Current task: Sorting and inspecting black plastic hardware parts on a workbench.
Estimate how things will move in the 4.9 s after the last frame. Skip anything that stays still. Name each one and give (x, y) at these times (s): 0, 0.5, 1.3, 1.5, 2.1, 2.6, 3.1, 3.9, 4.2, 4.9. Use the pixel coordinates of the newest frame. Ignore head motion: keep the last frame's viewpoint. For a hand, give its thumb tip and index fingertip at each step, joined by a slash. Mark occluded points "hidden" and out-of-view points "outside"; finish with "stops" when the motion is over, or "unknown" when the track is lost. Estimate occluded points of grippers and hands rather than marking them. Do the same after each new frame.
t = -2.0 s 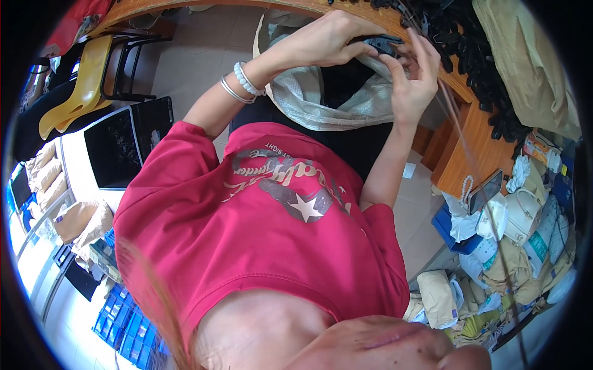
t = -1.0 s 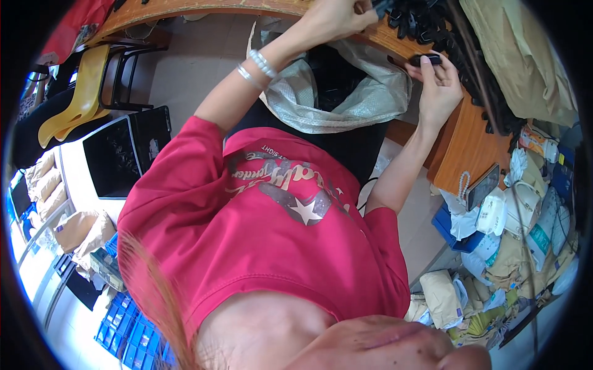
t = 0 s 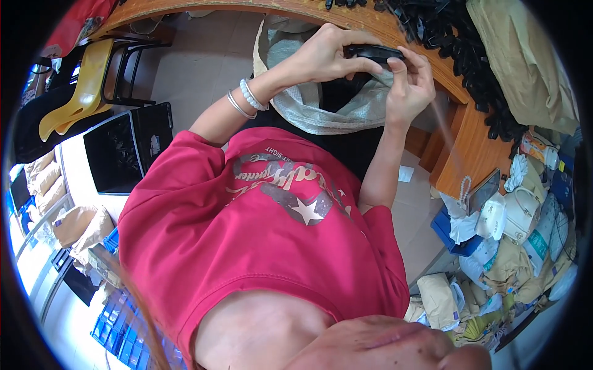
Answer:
black plastic clip half: hidden (409, 35) (394, 43) (391, 47) hidden hidden hidden hidden hidden hidden
black plastic clip half: hidden hidden hidden hidden (410, 33) (406, 50) (392, 45) (375, 49) hidden hidden
black plastic clip half: hidden hidden hidden hidden hidden (403, 30) (390, 35) (369, 40) hidden hidden
left hand: (377, 68)/(379, 48) (386, 12)/(386, 8) (389, 55)/(388, 45) (381, 55)/(387, 35) (414, 6)/(413, 3) (394, 27)/(401, 23) (390, 28)/(379, 42) (370, 58)/(376, 45) outside outside
right hand: (386, 54)/(398, 47) (410, 27)/(422, 33) (401, 52)/(408, 39) (397, 51)/(413, 34) (402, 36)/(418, 39) (407, 60)/(413, 44) (398, 56)/(401, 40) (387, 47)/(391, 35) (410, 6)/(422, 8) (424, 26)/(425, 17)

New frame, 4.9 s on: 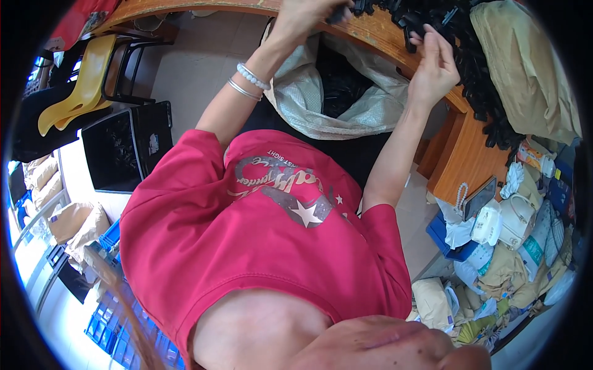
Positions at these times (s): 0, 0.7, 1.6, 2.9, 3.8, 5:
black plastic clip half: (410, 39) (372, 41) hidden hidden hidden hidden
black plastic clip half: (337, 14) (366, 31) hidden hidden hidden hidden
black plastic clip half: hidden hidden hidden (405, 39) (381, 38) (390, 47)
left hand: outside (361, 49)/(365, 28) outside (352, 17)/(355, 4) outside (384, 56)/(389, 40)
right hand: (427, 35)/(429, 26) (380, 41)/(402, 20) (412, 23)/(424, 24) (410, 32)/(417, 31) (392, 41)/(391, 33) (395, 49)/(406, 40)

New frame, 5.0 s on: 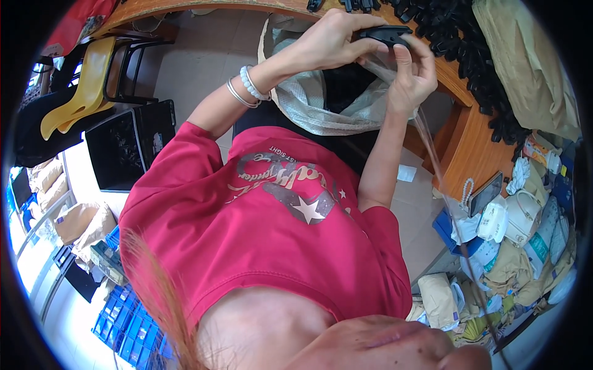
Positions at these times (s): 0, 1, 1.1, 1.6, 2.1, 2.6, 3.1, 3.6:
black plastic clip half: hidden (393, 21) (395, 23) (371, 27) (366, 34) (369, 52) hidden hidden
black plastic clip half: hidden hidden (322, 2) (362, 18) (360, 27) (366, 48) hidden hidden
black plastic clip half: hidden hidden hidden hidden hidden (395, 6) (401, 19) (371, 27)
left hand: (385, 49)/(389, 33) outside outside (366, 33)/(370, 14) (366, 46)/(369, 29) (360, 43)/(364, 26) (341, 11)/(344, 5) (346, 3)/outside
right hand: (395, 41)/(407, 32) (396, 23)/(399, 16) (391, 27)/(394, 18) (375, 35)/(383, 16) (376, 36)/(379, 23) (403, 15)/(399, 6) (395, 26)/(401, 15) (378, 26)/(381, 14)

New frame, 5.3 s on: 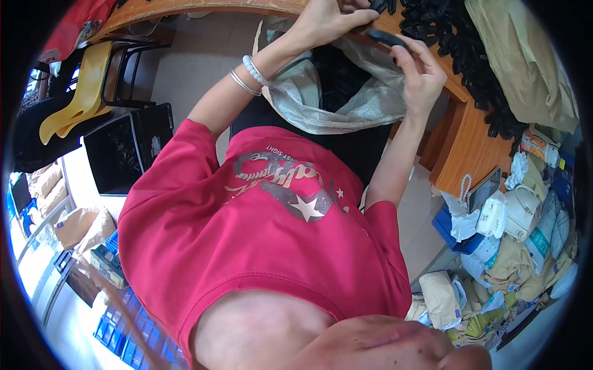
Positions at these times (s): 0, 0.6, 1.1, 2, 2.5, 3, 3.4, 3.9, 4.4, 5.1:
black plastic clip half: (387, 39) (374, 42) (369, 51) hidden hidden hidden hidden hidden hidden hidden
black plastic clip half: (371, 14) (370, 32) (365, 44) hidden hidden hidden hidden hidden hidden hidden
black plastic clip half: hidden hidden hidden (425, 55) (382, 42) (372, 48) (370, 44) (365, 57) hidden hidden
black plastic clip half: hidden hidden hidden (364, 18) (366, 10) (366, 28) (364, 36) (358, 51) hidden hidden
black plastic clip half: hidden hidden hidden hidden hidden hidden (396, 33) (396, 33) (401, 37) (381, 48)
black plastic clip half: hidden hidden hidden hidden hidden hidden hidden hidden (384, 11) (374, 39)
left hand: (371, 19)/(363, 11) (368, 51)/(376, 30) (369, 62)/(377, 38) (360, 14)/(366, 7) (368, 13)/(359, 6) (364, 27)/(364, 24) (361, 52)/(368, 35) (361, 67)/(359, 46) (393, 12)/outside (376, 60)/(381, 40)
right hand: (394, 48)/(396, 36) (373, 51)/(382, 42) (380, 52)/(385, 42) (422, 58)/(435, 54) (383, 46)/(386, 35) (381, 53)/(383, 43) (371, 50)/(382, 40) (375, 60)/(378, 50) (395, 42)/(402, 36) (386, 54)/(391, 49)

